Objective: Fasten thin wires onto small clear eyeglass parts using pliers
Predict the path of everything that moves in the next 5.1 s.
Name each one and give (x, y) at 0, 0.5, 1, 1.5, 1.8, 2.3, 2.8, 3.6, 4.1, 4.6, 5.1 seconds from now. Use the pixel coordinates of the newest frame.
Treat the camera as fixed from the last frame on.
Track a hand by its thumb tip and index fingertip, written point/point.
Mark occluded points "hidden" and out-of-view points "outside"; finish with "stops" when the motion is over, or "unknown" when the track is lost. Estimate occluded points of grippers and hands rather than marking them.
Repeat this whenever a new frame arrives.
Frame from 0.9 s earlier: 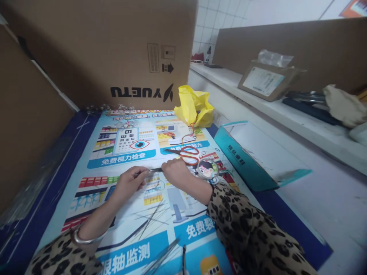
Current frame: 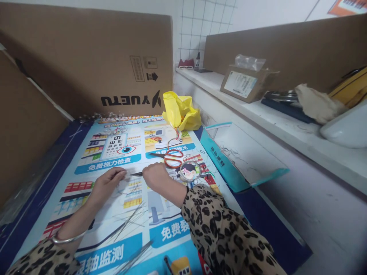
yellow-handled pliers: (141, 174) (140, 174) (139, 176) (149, 175) (189, 135) (190, 138) (177, 144) (140, 159) (136, 164) stops
thin wire loop assembly: (128, 182) (127, 181) (123, 183) (127, 183) (128, 180) (126, 179) (126, 177) (127, 174) (123, 179) (124, 180) (121, 178)
left hand: (125, 172)/(125, 172) (125, 172)/(124, 172) (123, 175)/(120, 174) (126, 176)/(125, 175) (128, 175)/(129, 173) (126, 173)/(128, 172) (124, 171)/(126, 170) (125, 179)/(129, 174) (119, 171)/(121, 173) (119, 172)/(125, 173) (114, 172)/(121, 171)
right hand: (148, 174)/(148, 175) (148, 176)/(147, 177) (148, 178)/(147, 179) (155, 173)/(157, 171) (188, 145)/(191, 140) (190, 145)/(193, 140) unknown

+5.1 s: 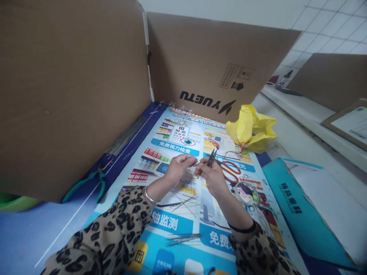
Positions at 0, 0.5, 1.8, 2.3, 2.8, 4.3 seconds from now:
yellow-handled pliers: (210, 162) (194, 167) (195, 166) (197, 167) (196, 166) (191, 169)
thin wire loop assembly: (196, 167) (190, 161) (190, 162) (189, 162) (189, 159) (188, 163)
left hand: (195, 159)/(196, 161) (189, 153)/(192, 153) (191, 156)/(193, 156) (192, 154)/(190, 156) (186, 149)/(190, 152) (191, 155)/(195, 156)
right hand: (200, 162)/(202, 163) (194, 166)/(191, 177) (193, 166)/(193, 175) (194, 168)/(195, 171) (194, 167)/(195, 178) (192, 168)/(190, 180)

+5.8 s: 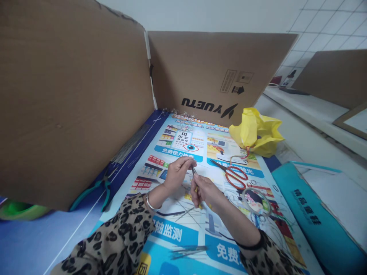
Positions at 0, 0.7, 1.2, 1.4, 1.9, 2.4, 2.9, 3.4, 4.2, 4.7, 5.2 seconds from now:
yellow-handled pliers: (194, 175) (194, 177) (210, 169) (205, 173) (207, 176) (207, 175) (208, 173) (209, 174) (208, 175) (210, 174) (207, 177)
thin wire loop assembly: (191, 169) (187, 171) (190, 169) (192, 171) (190, 174) (192, 178) (197, 182) stops
left hand: (191, 161)/(195, 161) (190, 158)/(193, 161) (190, 161)/(194, 159) (193, 165)/(197, 163) (192, 167)/(193, 164) (190, 175)/(189, 176) (194, 177)/(194, 177) (197, 177)/(197, 176) (199, 178)/(196, 183) (196, 175)/(194, 179) (196, 176)/(195, 180)
right hand: (195, 174)/(193, 186) (192, 179)/(194, 185) (206, 172)/(210, 175) (204, 175)/(209, 177) (206, 180)/(213, 181) (206, 178)/(213, 179) (207, 176)/(213, 177) (208, 177)/(215, 177) (206, 177)/(212, 179) (207, 176)/(213, 178) (205, 179)/(211, 179)

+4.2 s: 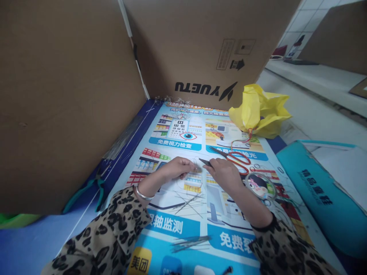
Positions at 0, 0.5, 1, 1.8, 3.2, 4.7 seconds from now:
yellow-handled pliers: (208, 163) (210, 162) (206, 165) (205, 167) (204, 172) (204, 173)
left hand: (197, 168)/(194, 173) (194, 165)/(193, 169) (194, 166)/(194, 170) (194, 166)/(192, 171) (196, 173)/(194, 175) (195, 175)/(195, 176)
right hand: (205, 166)/(212, 167) (206, 165)/(213, 166) (204, 168)/(211, 167) (207, 171)/(210, 168) (208, 172)/(209, 172) (207, 173)/(208, 174)

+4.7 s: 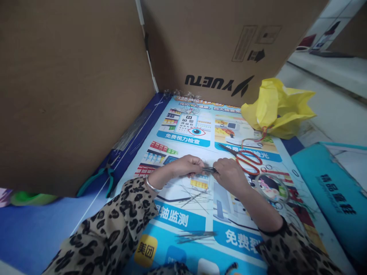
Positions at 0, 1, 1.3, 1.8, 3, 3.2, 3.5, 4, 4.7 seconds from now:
yellow-handled pliers: (212, 170) (212, 169) (212, 169) (215, 166) (215, 166) (219, 163) (225, 160) (225, 160) (227, 157)
thin wire loop assembly: (203, 173) (203, 172) (203, 172) (204, 168) (205, 168) (202, 163) (201, 160) (206, 164) (209, 165)
left hand: (203, 171)/(202, 172) (204, 169)/(203, 170) (204, 169)/(202, 171) (205, 164)/(202, 168) (206, 163)/(202, 166) (201, 157)/(199, 160) (195, 151)/(196, 152) (200, 155)/(201, 158) (205, 159)/(204, 163)
right hand: (214, 170)/(216, 171) (216, 169)/(217, 169) (217, 169)/(217, 170) (217, 167)/(216, 167) (218, 166)/(219, 167) (217, 164)/(219, 167) (218, 160)/(219, 163) stops

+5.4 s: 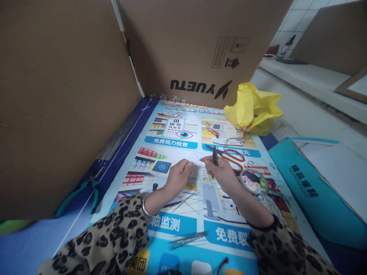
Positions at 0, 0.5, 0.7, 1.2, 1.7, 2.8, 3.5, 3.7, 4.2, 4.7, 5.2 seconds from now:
left hand: (192, 164)/(191, 173) (196, 164)/(192, 171) (195, 160)/(194, 165) (192, 162)/(192, 170) (195, 164)/(192, 169) (186, 156)/(185, 162) (189, 158)/(190, 160) (190, 158)/(190, 159) (189, 159)/(189, 161) (188, 158)/(189, 160) (187, 157)/(186, 160)

